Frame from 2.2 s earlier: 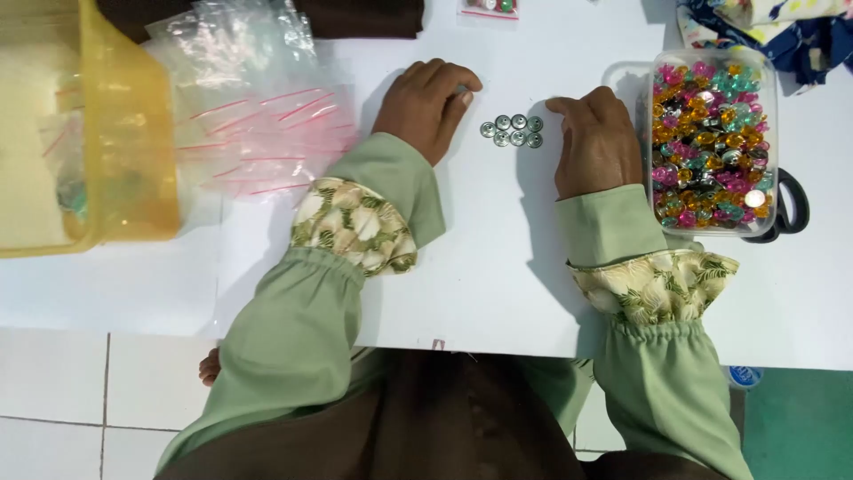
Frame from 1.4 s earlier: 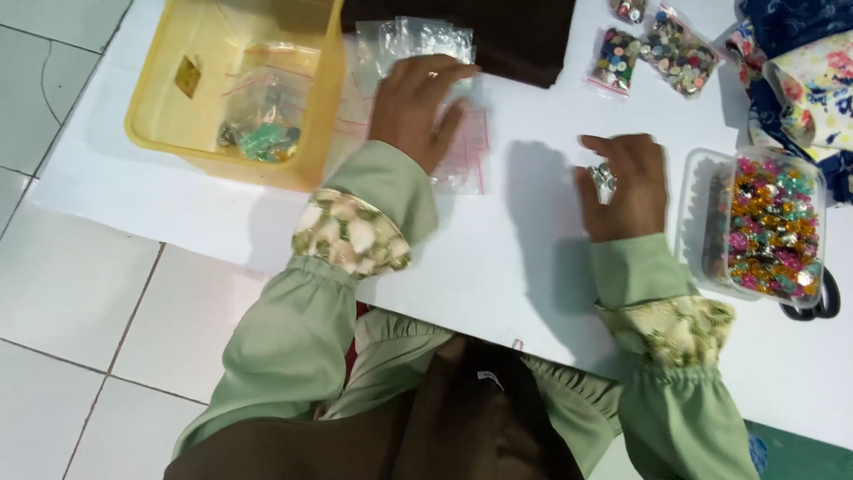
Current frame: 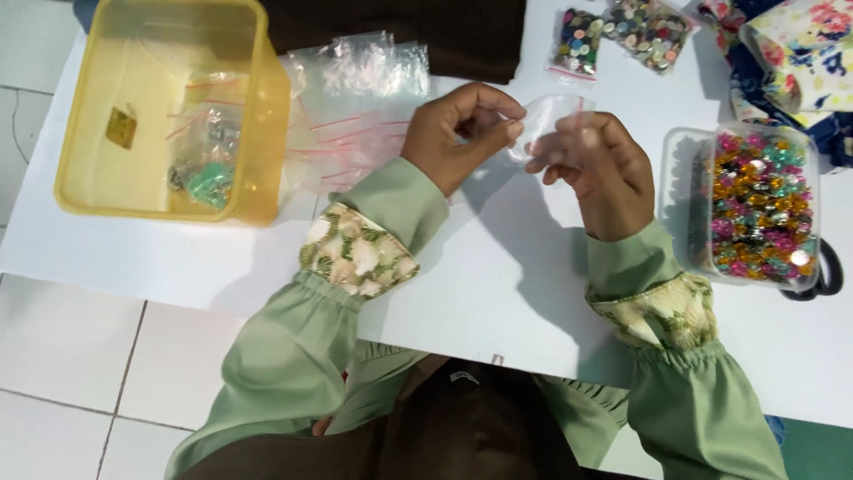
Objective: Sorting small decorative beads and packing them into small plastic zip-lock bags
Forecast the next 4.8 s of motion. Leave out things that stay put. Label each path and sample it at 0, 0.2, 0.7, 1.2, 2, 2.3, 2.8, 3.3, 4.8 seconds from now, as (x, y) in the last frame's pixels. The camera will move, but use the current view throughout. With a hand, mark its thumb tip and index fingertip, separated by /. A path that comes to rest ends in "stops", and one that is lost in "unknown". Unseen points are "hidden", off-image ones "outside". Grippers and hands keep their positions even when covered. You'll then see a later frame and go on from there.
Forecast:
small clear zip-lock bag: (549, 129) (582, 139) (564, 153) (569, 156) (576, 174) (576, 171) (568, 152) (566, 151) (602, 173)
left hand: (518, 125)/(516, 117) (551, 138)/(552, 124) (544, 138)/(543, 130) (549, 138)/(548, 134) (560, 155)/(556, 154) (558, 153)/(556, 150) (545, 133)/(543, 130) (545, 133)/(543, 129) (569, 176)/(559, 184)
right hand: (584, 134)/(562, 130) (599, 147)/(606, 133) (598, 156)/(603, 148) (717, 170)/(716, 158) (763, 229)/(765, 206) (792, 207)/(796, 193) (629, 169)/(621, 158) (628, 187)/(628, 163) (649, 156)/(637, 164)

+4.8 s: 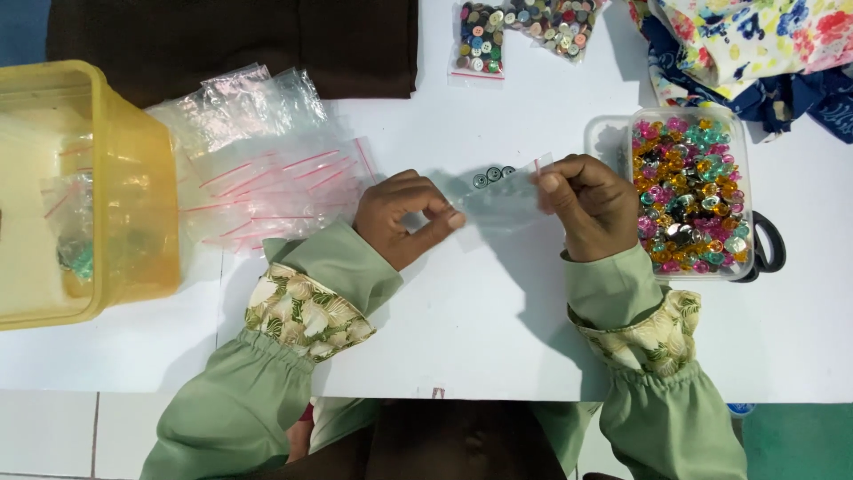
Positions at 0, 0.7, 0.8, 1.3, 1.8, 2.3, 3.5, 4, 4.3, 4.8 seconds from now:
small clear zip-lock bag: (500, 200) (478, 226) (477, 228) (476, 223) (473, 223) (466, 224) (453, 205) (462, 196) (456, 190) (459, 173)
left hand: (462, 212)/(454, 219) (468, 214)/(465, 218) (466, 197)/(466, 210) (464, 208)/(464, 211) (470, 221)/(454, 211) (473, 232)/(457, 214) (468, 234)/(454, 162) (425, 174)/(434, 135) (429, 176)/(423, 142) (421, 165)/(412, 137)
right hand: (547, 175)/(538, 182) (487, 228)/(495, 208) (487, 226)/(494, 203) (489, 219)/(498, 196) (483, 219)/(476, 217) (480, 223)/(472, 230) (480, 233)/(483, 233) (478, 245)/(482, 228) (474, 238)/(474, 205) (468, 251)/(467, 202)

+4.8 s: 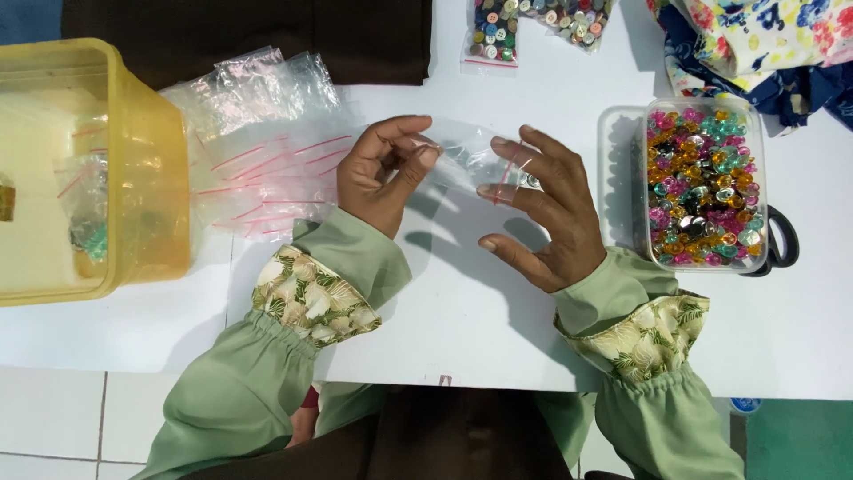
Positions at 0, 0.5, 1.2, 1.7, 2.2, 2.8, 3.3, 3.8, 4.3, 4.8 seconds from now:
small clear zip-lock bag: (472, 159) (460, 193) (454, 203) (453, 185) (458, 191) (460, 201) (454, 192) stops
round silver button: (548, 171) (548, 171) (548, 171) (548, 171) (548, 172) (480, 197) hidden hidden hidden hidden
left hand: (433, 150)/(425, 122) (488, 229)/(486, 161) (480, 219)/(482, 180) (478, 214)/(467, 159) (482, 224)/(474, 166) (487, 233)/(479, 171) (477, 225)/(469, 164) stops
right hand: (479, 236)/(479, 187) (468, 254)/(472, 219) (459, 260)/(462, 223) (566, 163)/(553, 148) (560, 166)/(555, 165) (492, 185)/(492, 180) (545, 160)/(538, 150) (535, 149)/(533, 148) (541, 152)/(535, 149) (542, 176)/(541, 173)

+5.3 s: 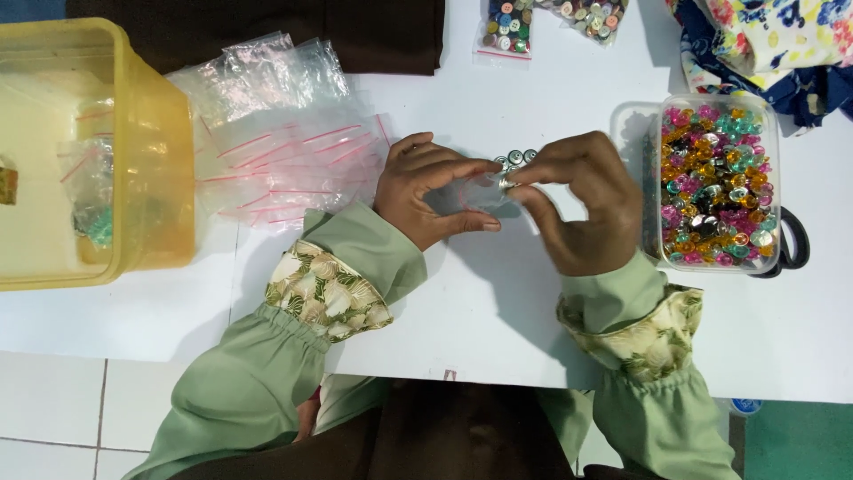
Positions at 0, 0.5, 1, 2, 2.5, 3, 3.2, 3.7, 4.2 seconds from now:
small clear zip-lock bag: (475, 195) (458, 167) (466, 179) (463, 172) (468, 178) (476, 194) (475, 181) (465, 176) (467, 179)
round silver button: (530, 173) (530, 173) (530, 173) (529, 175) (528, 174) (493, 194) hidden hidden hidden
left hand: (500, 228)/(495, 167) (480, 201)/(474, 144) (490, 216)/(483, 157) (491, 206)/(482, 149) (493, 214)/(485, 155) (503, 229)/(497, 163) (496, 217)/(489, 156) stops
right hand: (510, 178)/(515, 172) (545, 149)/(537, 145) (546, 152)/(542, 152) (543, 168)/(541, 160) (543, 170)/(538, 167) (501, 188)/(503, 177) (537, 155)/(527, 146) (533, 156)/(526, 155) (541, 160)/(530, 161)

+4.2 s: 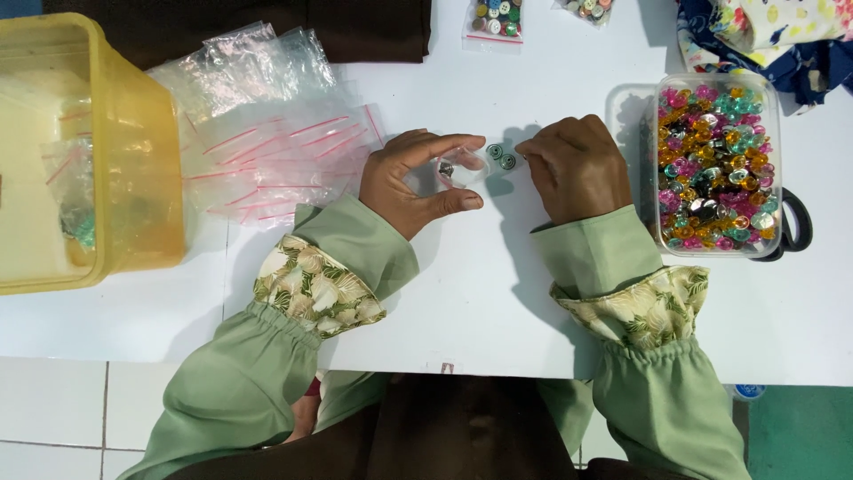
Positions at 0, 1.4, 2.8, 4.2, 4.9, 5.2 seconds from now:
small clear zip-lock bag: (458, 168) (458, 166) (458, 169) (500, 133) (478, 125) (488, 132)
left hand: (485, 206)/(475, 144) (488, 200)/(477, 142) (485, 203)/(474, 142) (490, 200)/(479, 140) (484, 178)/(476, 155) (485, 181)/(477, 151)
right hand: (535, 147)/(524, 148) (517, 156)/(513, 154) (505, 165)/(499, 169) (510, 157)/(512, 152) (487, 178)/(494, 153) (481, 186)/(491, 167)

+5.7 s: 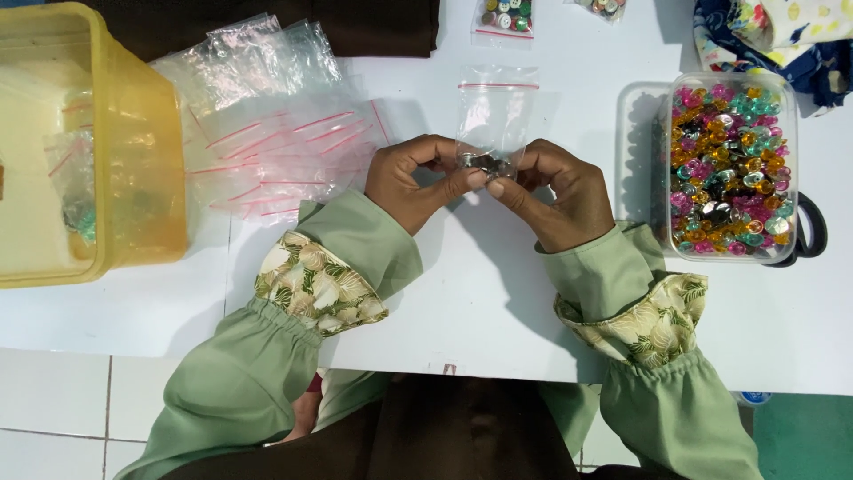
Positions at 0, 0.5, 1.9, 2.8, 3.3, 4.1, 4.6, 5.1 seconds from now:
small clear zip-lock bag: (493, 128) (504, 137) (487, 173) (486, 178) (543, 126) (490, 137) (493, 145) (494, 172)
left hand: (486, 176)/(479, 159) (484, 177)/(477, 166) (468, 160)/(471, 155) (472, 165)/(472, 158) (487, 182)/(484, 131) (473, 167)/(484, 137) (481, 186)/(482, 142) (477, 190)/(470, 163)
right hand: (485, 182)/(497, 176) (488, 183)/(505, 177) (508, 163)/(510, 161) (513, 169)/(511, 169) (545, 140)/(543, 142) (498, 180)/(508, 155) (496, 172)/(504, 162) (494, 179)/(503, 172)

